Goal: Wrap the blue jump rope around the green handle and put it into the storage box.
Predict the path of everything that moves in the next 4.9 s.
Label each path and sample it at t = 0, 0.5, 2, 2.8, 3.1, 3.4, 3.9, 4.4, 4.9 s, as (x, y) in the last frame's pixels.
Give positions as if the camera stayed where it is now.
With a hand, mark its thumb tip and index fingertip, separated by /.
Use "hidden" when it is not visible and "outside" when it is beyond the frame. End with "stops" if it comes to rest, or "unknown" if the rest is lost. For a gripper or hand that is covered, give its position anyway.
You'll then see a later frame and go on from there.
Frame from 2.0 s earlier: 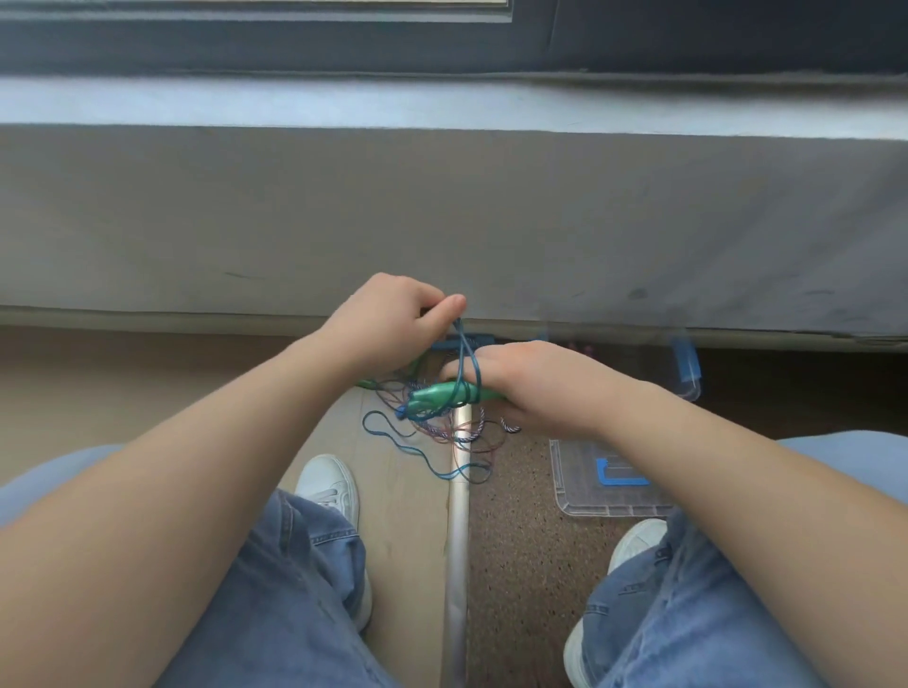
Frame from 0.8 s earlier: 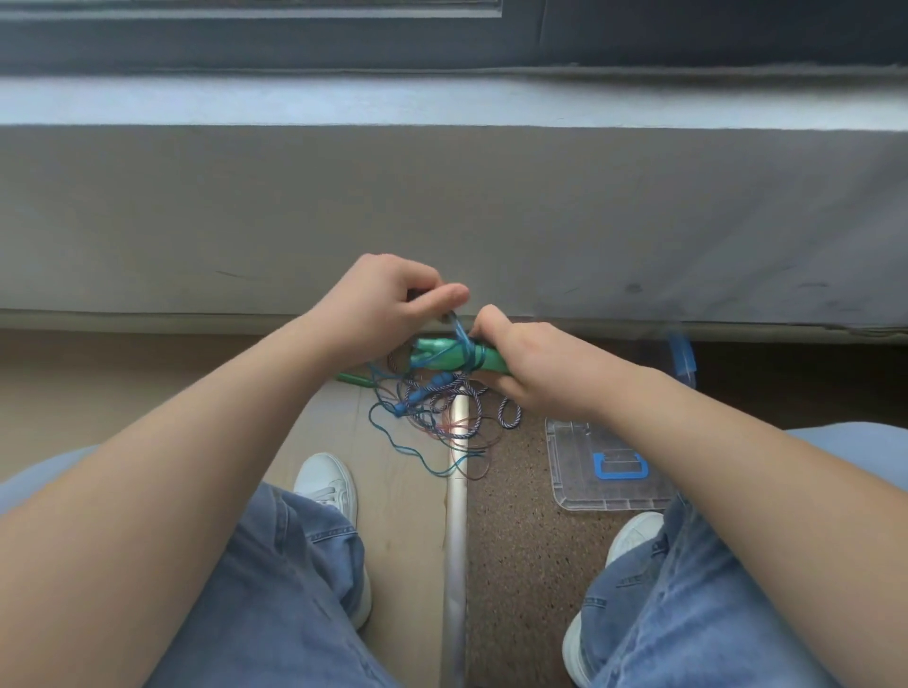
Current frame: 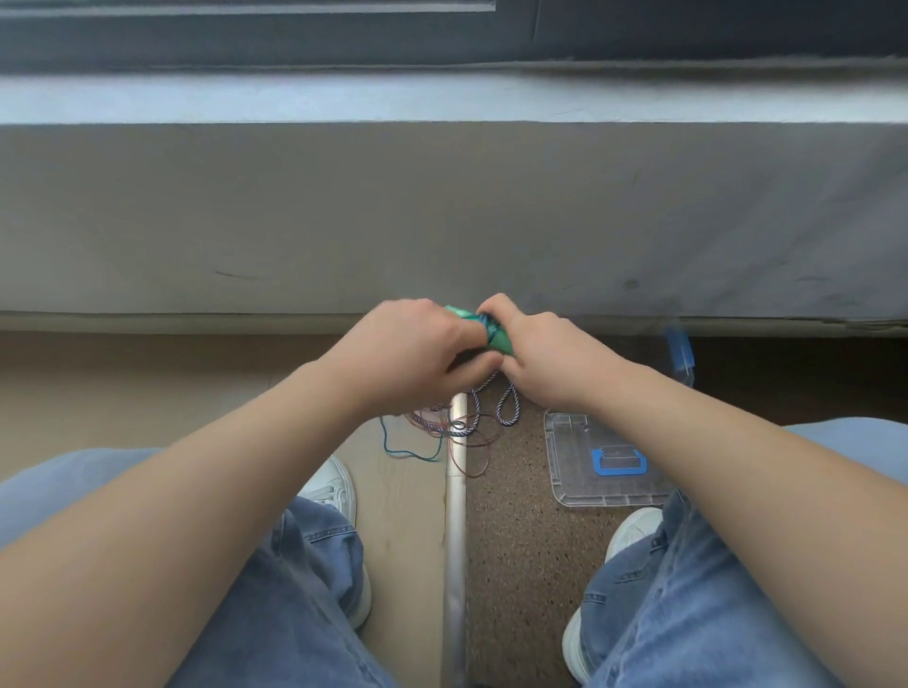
blue jump rope with green handles: (487, 329) (461, 325) (504, 288) (468, 320) (500, 293) (452, 381) (462, 317) (488, 343) (450, 333)
left hand: (494, 352)/(451, 355) (444, 320)/(424, 346) (497, 366)/(459, 373) (433, 319)/(415, 331) (493, 360)/(455, 368) (488, 319)/(433, 330) (430, 325)/(416, 345) (487, 351)/(446, 354) (436, 311)/(402, 338)
right hand: (490, 345)/(485, 317) (460, 356)/(457, 319) (503, 313)/(518, 316) (464, 343)/(488, 334) (512, 316)/(527, 309) (488, 386)/(480, 375) (470, 345)/(479, 342) (498, 362)/(509, 350) (458, 358)/(463, 343)

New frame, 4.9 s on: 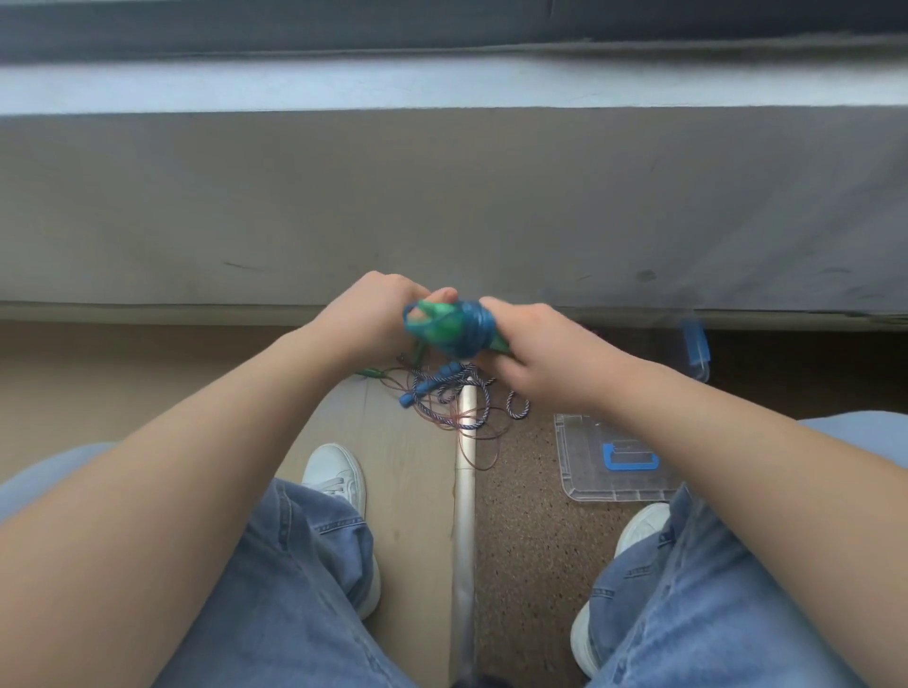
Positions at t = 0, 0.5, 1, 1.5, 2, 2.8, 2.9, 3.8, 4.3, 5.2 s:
blue jump rope with green handles: (461, 328) (494, 339) (451, 385) (471, 321) (481, 308) (471, 334) (474, 331) (471, 327) (467, 331) (491, 335)
left hand: (447, 305)/(412, 333) (490, 369)/(458, 371) (473, 326)/(434, 335) (464, 272)/(453, 311) (459, 291)/(466, 285) (468, 299)/(464, 281) (468, 302)/(469, 280) (462, 295)/(462, 297) (460, 296)/(457, 296) (447, 326)/(437, 328)
right hand: (469, 354)/(474, 339) (519, 350)/(526, 336) (476, 391)/(482, 377) (471, 343)/(469, 331) (468, 340)/(471, 338) (477, 299)/(458, 282) (476, 296)/(461, 277) (493, 298)/(472, 293) (479, 292)/(467, 285) (483, 353)/(486, 322)

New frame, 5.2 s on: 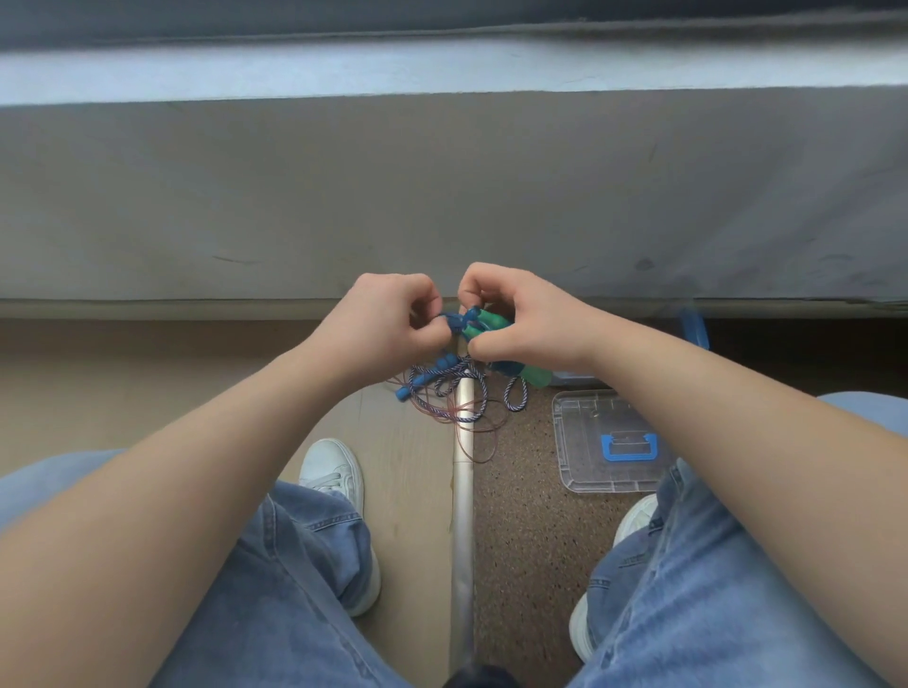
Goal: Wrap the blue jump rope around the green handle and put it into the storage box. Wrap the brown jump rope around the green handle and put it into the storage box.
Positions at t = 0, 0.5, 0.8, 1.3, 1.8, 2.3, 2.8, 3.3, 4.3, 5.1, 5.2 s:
blue jump rope with green handles: (487, 328) (483, 347) (495, 357) (541, 342) (592, 350) (606, 330) (634, 339) stops
brown jump rope with green handles: (451, 407) (451, 407) (451, 407) (451, 407) (451, 407) (451, 407) (451, 407) (451, 407) (417, 367) (496, 285) (500, 284)
left hand: (439, 321)/(429, 324) (422, 301)/(424, 307) (448, 307)/(461, 305) (524, 332)/(557, 306) (551, 319)/(559, 304) (539, 334)/(543, 326) (502, 345)/(513, 339) (440, 353)/(451, 377) (377, 372)/(380, 367) (413, 353)/(415, 340) (417, 351)/(424, 334)
right hand: (477, 349)/(479, 317) (448, 380)/(478, 340) (479, 373)/(473, 344) (547, 323)/(545, 310) (598, 315)/(594, 315) (622, 299)/(628, 295) (582, 330)/(572, 324) (499, 350)/(491, 360) (440, 338)/(429, 328) (493, 292)/(493, 253) (499, 294)/(494, 254)

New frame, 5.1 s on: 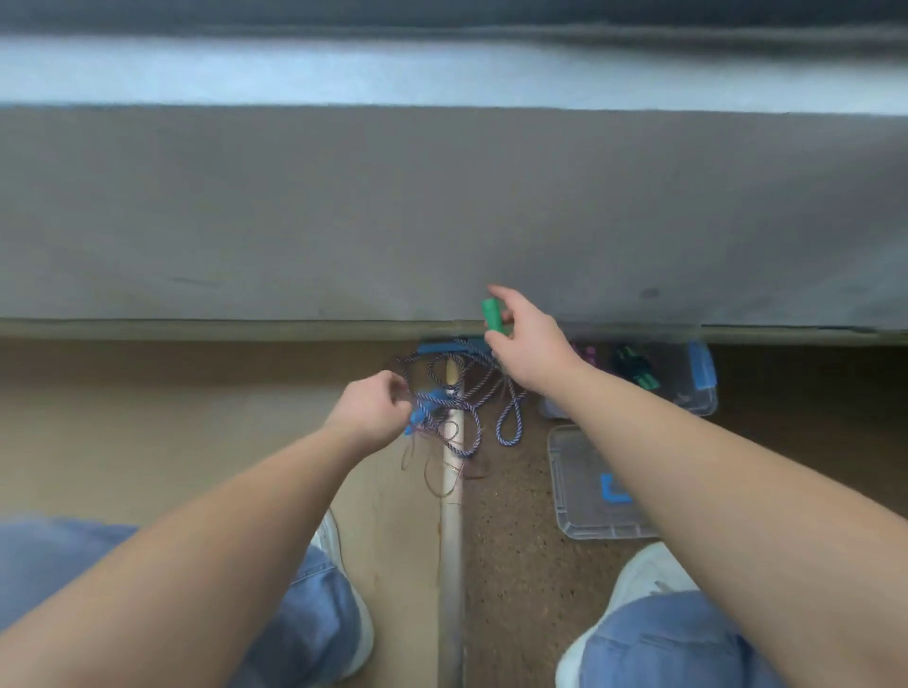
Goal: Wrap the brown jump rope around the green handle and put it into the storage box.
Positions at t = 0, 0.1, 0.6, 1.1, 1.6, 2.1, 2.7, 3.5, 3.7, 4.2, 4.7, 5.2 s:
brown jump rope with green handles: (492, 319) (500, 323) (568, 348) (596, 422) (622, 388) (621, 393) (589, 426) (593, 398) (616, 374) (616, 360) (604, 351) (521, 521)
left hand: (398, 399)/(401, 380) (403, 400)/(411, 377) (465, 376)/(502, 344) (511, 377)/(565, 340) (519, 374)/(532, 373) (489, 371)/(547, 340) (519, 376)/(542, 357) (521, 328)/(545, 320) (515, 315)/(536, 330) (525, 365)/(466, 256) (576, 400)/(553, 393) (543, 397)/(481, 423)
right hand: (490, 332)/(491, 286) (498, 338)/(493, 290) (562, 354)/(532, 311) (543, 420)/(544, 412) (575, 388)/(564, 386) (574, 381)/(584, 404) (600, 326)/(576, 355) (579, 367)/(554, 370) (603, 350)/(576, 350) (595, 365)/(576, 356) (592, 354)/(580, 329) (512, 497)/(490, 480)

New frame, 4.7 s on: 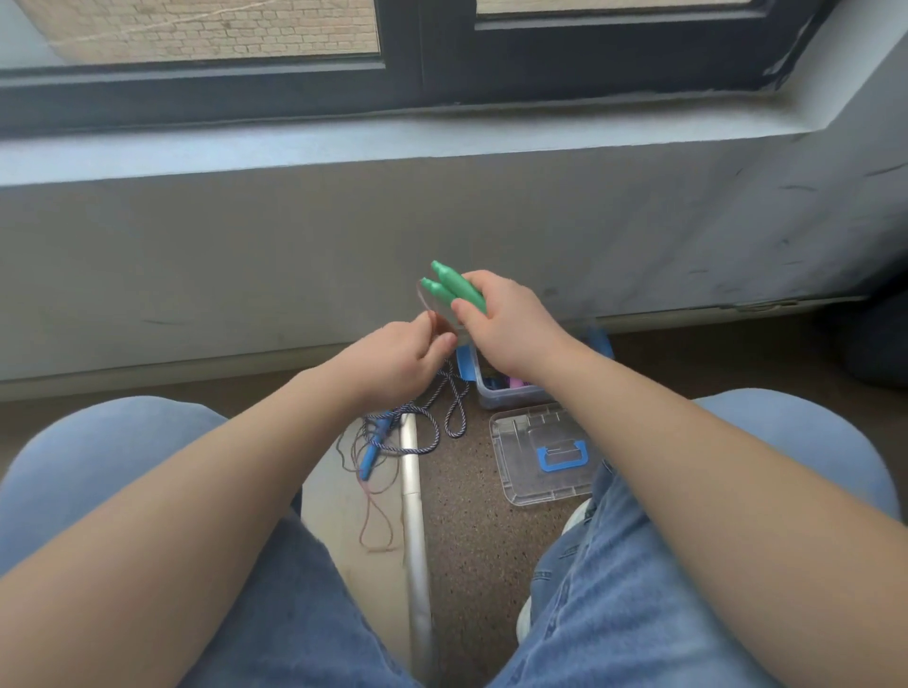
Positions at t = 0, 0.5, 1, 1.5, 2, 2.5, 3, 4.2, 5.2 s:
brown jump rope with green handles: (455, 289) (414, 399) (449, 287) (465, 292) (434, 370) (441, 297) (424, 387) (429, 374) (418, 387)
left hand: (453, 332)/(444, 337) (427, 329)/(386, 349) (426, 304)/(447, 333) (435, 335)/(439, 345) (445, 328)/(399, 350) (426, 307)/(428, 329) (433, 324)/(393, 356) (427, 323)/(387, 356) (423, 317)/(380, 358)
right hand: (458, 300)/(453, 289) (417, 403)/(403, 399) (444, 301)/(449, 271) (461, 299)/(462, 274) (458, 383)/(458, 380) (458, 324)/(442, 284) (459, 388)/(420, 376) (454, 380)/(457, 375) (440, 404)/(432, 392)

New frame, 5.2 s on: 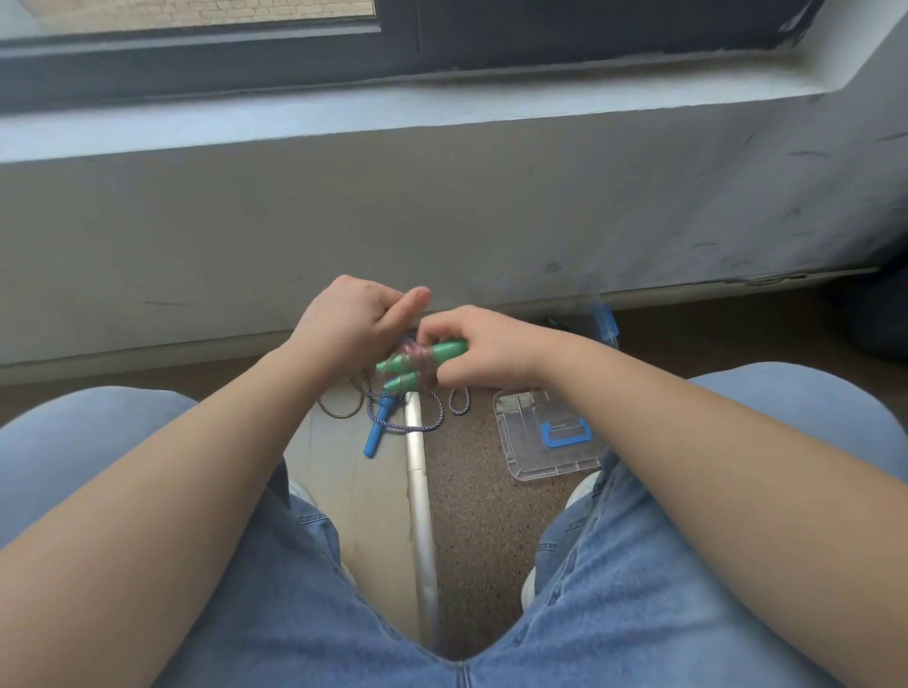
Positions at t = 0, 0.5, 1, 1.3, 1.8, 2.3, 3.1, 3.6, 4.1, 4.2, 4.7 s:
brown jump rope with green handles: (420, 360) (446, 270) (465, 253) (492, 231) (486, 238) (433, 281) (446, 297) (453, 346) (414, 293) (426, 274) (435, 320)
left hand: (424, 290)/(382, 332) (426, 296)/(423, 335) (402, 313)/(430, 314) (392, 301)/(396, 317) (354, 323)/(362, 325) (452, 335)/(464, 310) (431, 333)/(439, 351) (444, 328)/(420, 338) (397, 279)/(397, 315) (396, 272)/(405, 311) (435, 331)/(407, 345)
right hand: (443, 377)/(434, 365) (447, 297)/(451, 287) (457, 265)/(455, 266) (476, 243)/(475, 242) (473, 255)/(477, 254) (423, 300)/(414, 298) (449, 313)/(452, 315) (458, 354)/(465, 344) (431, 317)/(434, 307) (432, 297)/(439, 285) (446, 337)/(457, 328)

